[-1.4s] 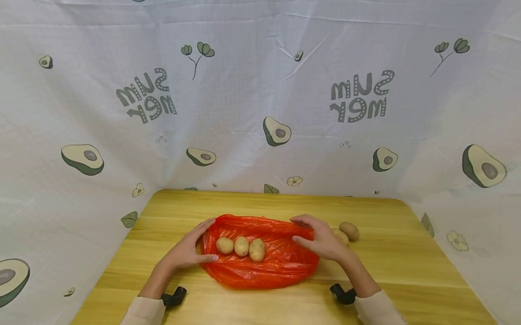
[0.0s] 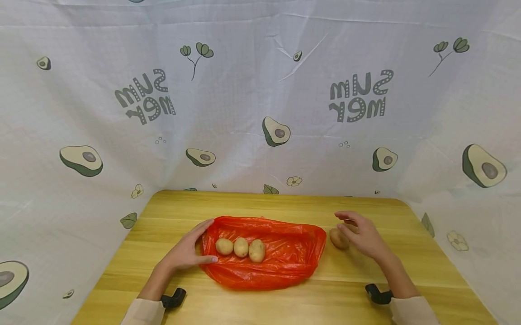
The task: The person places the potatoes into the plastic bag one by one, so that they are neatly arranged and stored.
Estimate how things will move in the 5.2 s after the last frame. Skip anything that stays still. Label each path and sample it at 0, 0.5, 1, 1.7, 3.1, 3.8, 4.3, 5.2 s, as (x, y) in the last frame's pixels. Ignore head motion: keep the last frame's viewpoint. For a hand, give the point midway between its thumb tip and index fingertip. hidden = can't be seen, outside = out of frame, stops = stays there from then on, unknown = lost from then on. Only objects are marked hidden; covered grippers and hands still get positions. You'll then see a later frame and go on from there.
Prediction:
brown potato: (349, 231) (349, 231) (349, 231) (349, 230) (348, 223) (326, 218) (309, 221) (281, 239)
right hand: (347, 222) (360, 223) (362, 228) (357, 232) (356, 224) (335, 219) (318, 222) (288, 242)

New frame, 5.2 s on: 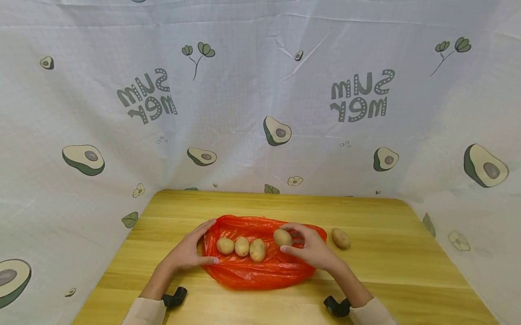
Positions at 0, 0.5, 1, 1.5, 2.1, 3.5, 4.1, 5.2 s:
brown potato: (282, 238) (276, 246) (274, 250) stops
right hand: (289, 241) (282, 249) (280, 254) (282, 253) (291, 244) (331, 227) (344, 228) (348, 238)

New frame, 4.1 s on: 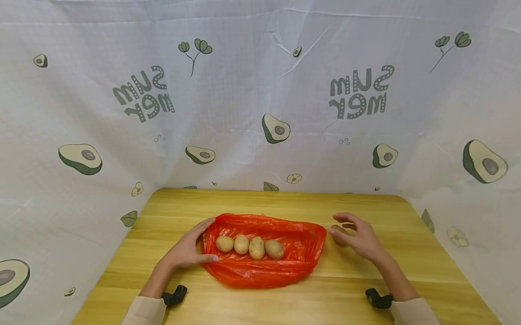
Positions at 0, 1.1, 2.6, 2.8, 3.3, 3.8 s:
oblong tan potato: (339, 236) (340, 235) (338, 227) (331, 227) (305, 234) (294, 240)
right hand: (343, 225) (348, 236) (345, 228) (337, 229) (311, 237) (298, 243)

